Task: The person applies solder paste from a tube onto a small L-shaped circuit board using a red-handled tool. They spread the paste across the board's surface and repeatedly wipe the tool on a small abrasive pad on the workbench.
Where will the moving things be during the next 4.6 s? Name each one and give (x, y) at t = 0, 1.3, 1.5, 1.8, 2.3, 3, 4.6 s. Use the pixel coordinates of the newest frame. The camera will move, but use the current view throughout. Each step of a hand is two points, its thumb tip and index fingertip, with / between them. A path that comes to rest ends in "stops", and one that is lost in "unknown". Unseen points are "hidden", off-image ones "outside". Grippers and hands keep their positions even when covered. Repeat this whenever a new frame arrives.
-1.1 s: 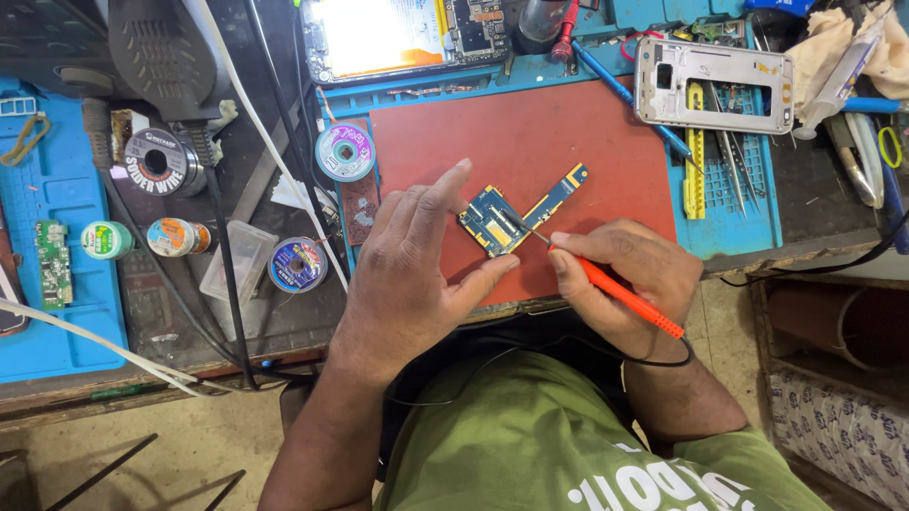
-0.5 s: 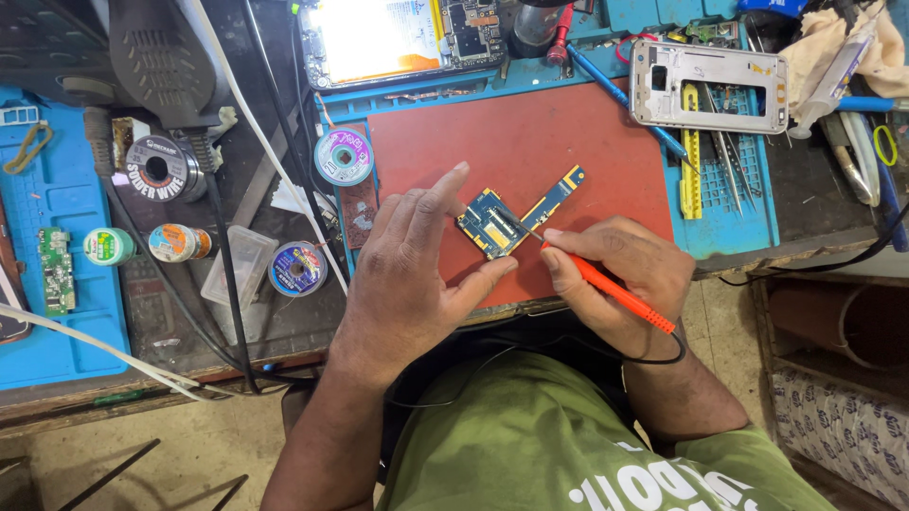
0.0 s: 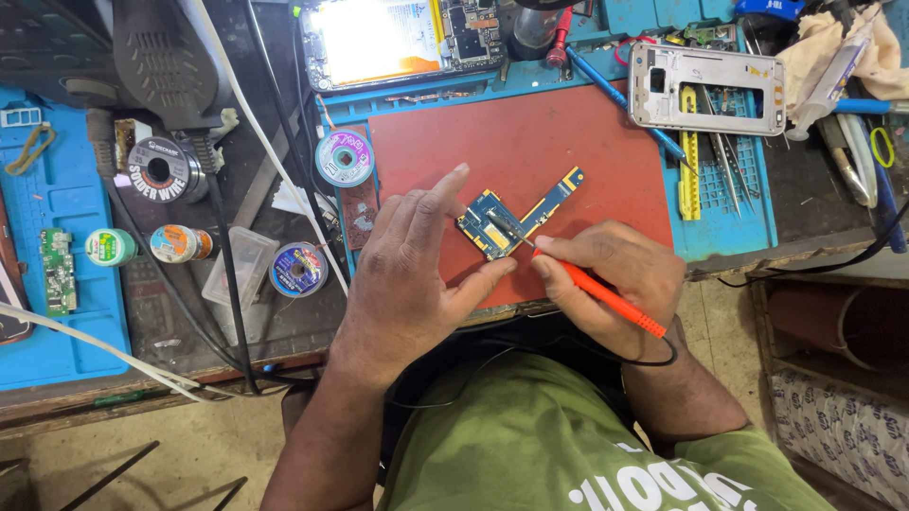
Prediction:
right hand: (543, 260)/(545, 239) (546, 256)/(549, 237) (544, 257)/(549, 238) (546, 259)/(550, 240) (544, 264)/(550, 245) (551, 259)/(556, 240) (554, 269)/(560, 253)

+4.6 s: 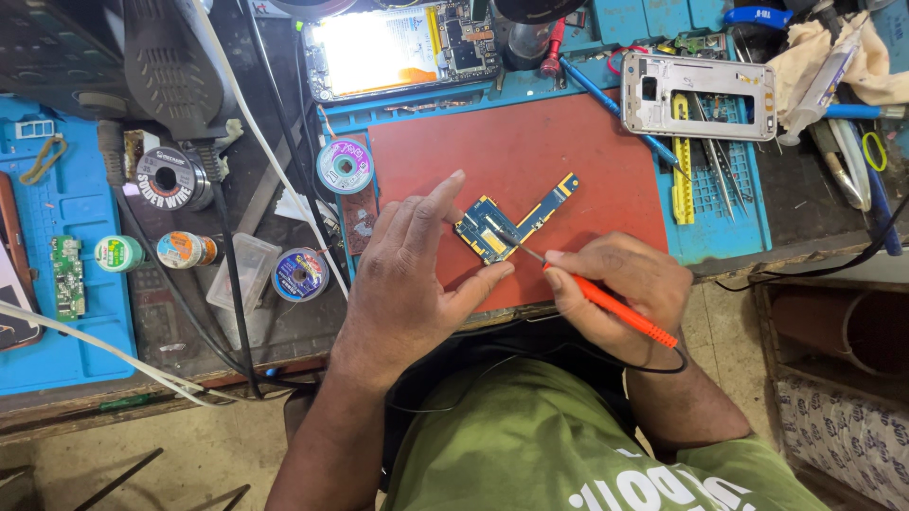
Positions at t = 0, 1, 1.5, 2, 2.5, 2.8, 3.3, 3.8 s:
red-handled soldering iron: (605, 299) (607, 303) (616, 300) (615, 307) (624, 304) stops
right hand: (550, 272)/(556, 255) (552, 275)/(559, 259) (563, 266)/(567, 253) (560, 277)/(567, 263) (569, 273)/(573, 260) stops

